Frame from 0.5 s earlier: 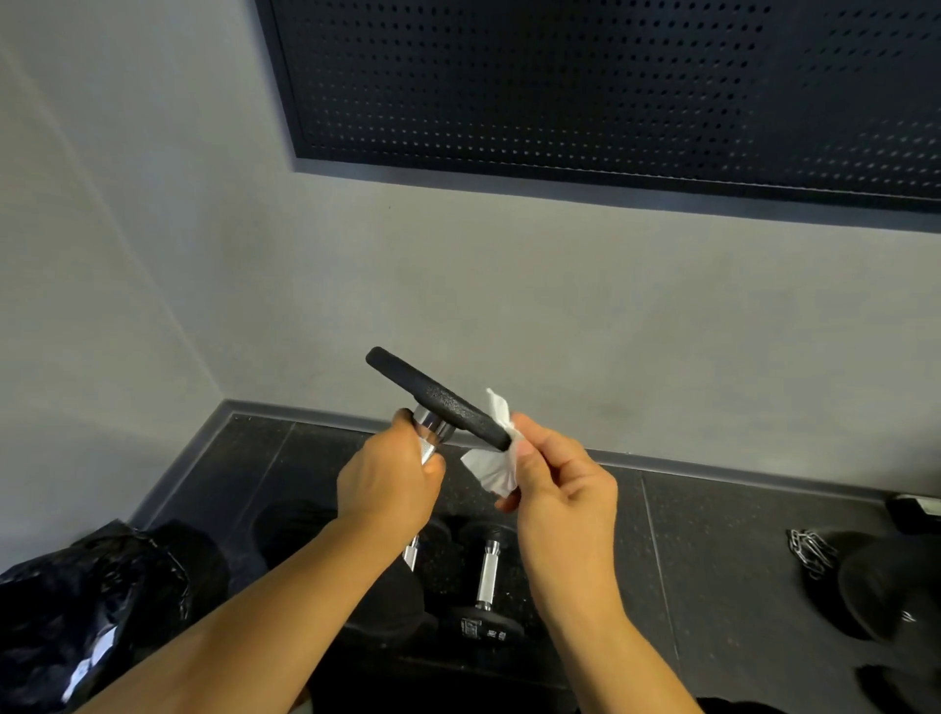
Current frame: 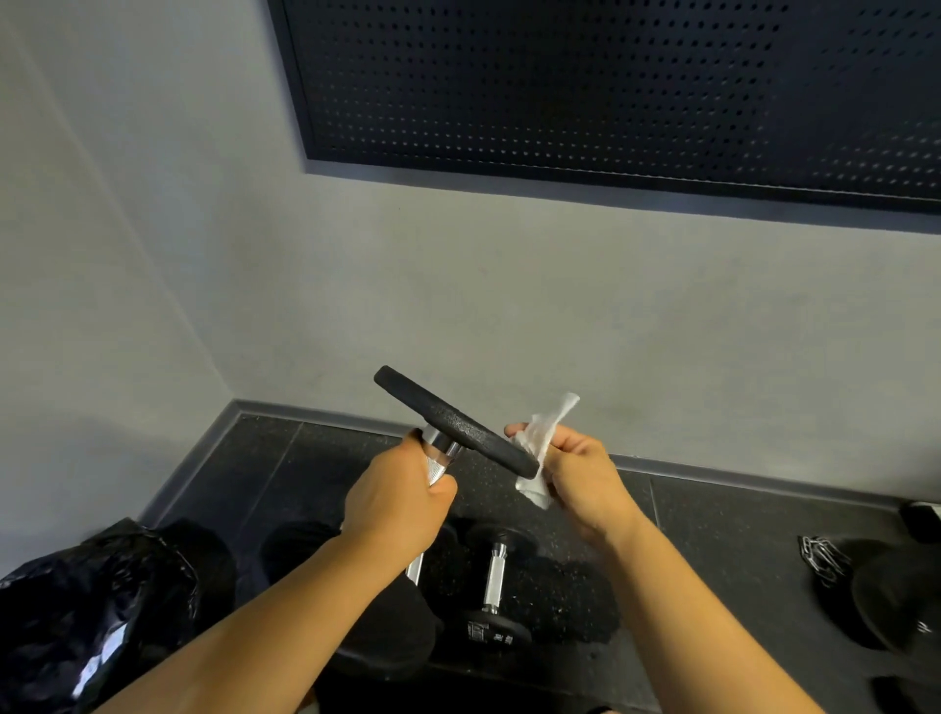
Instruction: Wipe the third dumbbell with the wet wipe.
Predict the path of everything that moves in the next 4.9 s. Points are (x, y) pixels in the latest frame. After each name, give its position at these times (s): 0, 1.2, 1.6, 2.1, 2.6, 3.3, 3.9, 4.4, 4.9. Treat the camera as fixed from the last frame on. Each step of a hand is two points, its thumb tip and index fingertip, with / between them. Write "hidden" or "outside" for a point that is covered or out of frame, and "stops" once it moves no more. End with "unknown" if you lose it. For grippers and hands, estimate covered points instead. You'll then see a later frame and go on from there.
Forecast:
black dumbbell with chrome handle: (418, 508) (423, 521) (441, 531) (427, 527) (461, 510) (528, 527) (545, 539) (556, 546) (578, 585)
white wet wipe: (541, 446) (507, 446) (445, 378) (526, 481) (558, 526) (617, 530) (610, 517) (640, 516) (631, 530)
left hand: (436, 470)/(434, 474) (454, 477)/(450, 470) (477, 485)/(470, 487) (452, 481)/(445, 480) (478, 476)/(472, 466) (548, 508)/(535, 507) (564, 525)/(553, 523) (570, 528)/(557, 528) (584, 576)/(565, 562)
right hand: (516, 441)/(503, 438) (508, 446)/(489, 447) (452, 378)/(431, 376) (532, 487)/(520, 501) (558, 507)/(563, 521) (616, 513)/(617, 532) (616, 523)/(599, 512) (642, 513)/(642, 517) (637, 527)/(635, 531)

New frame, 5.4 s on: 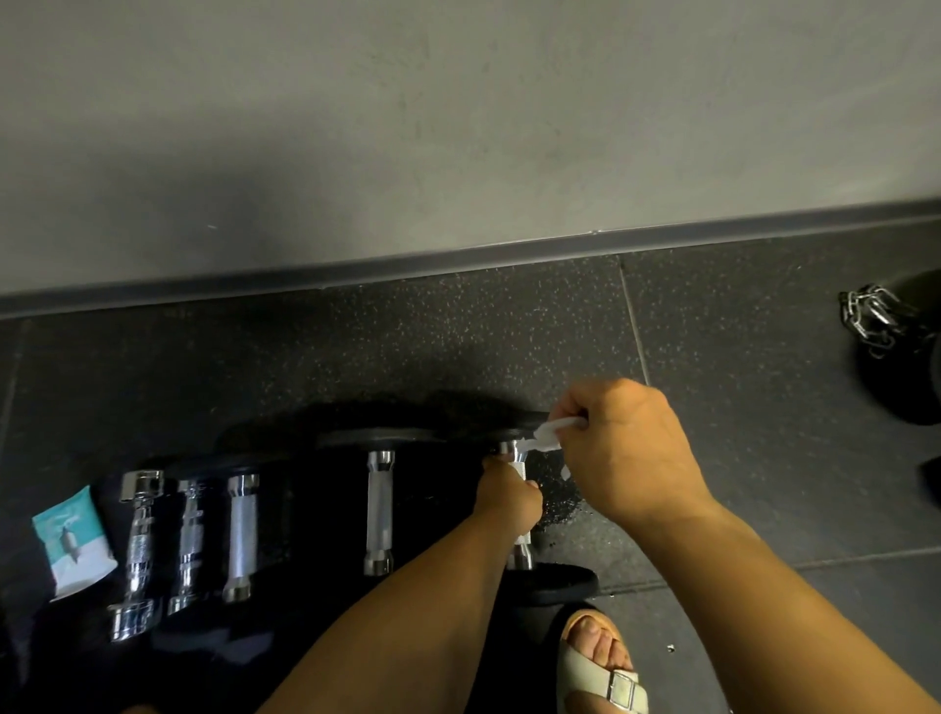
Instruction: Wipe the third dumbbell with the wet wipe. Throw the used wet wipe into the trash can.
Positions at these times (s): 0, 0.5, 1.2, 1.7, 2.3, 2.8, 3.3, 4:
black dumbbell with chrome handle: (516, 505) (515, 512) (503, 562) (503, 562) (503, 562) hidden hidden hidden
white wet wipe: (553, 433) (559, 428) (517, 426) outside hidden hidden hidden hidden
left hand: (533, 481)/(508, 465) (525, 489)/(501, 476) (423, 437)/(435, 444) unknown
right hand: (575, 431)/(551, 430) (573, 419)/(559, 426) (535, 381)/(523, 389) outside unknown

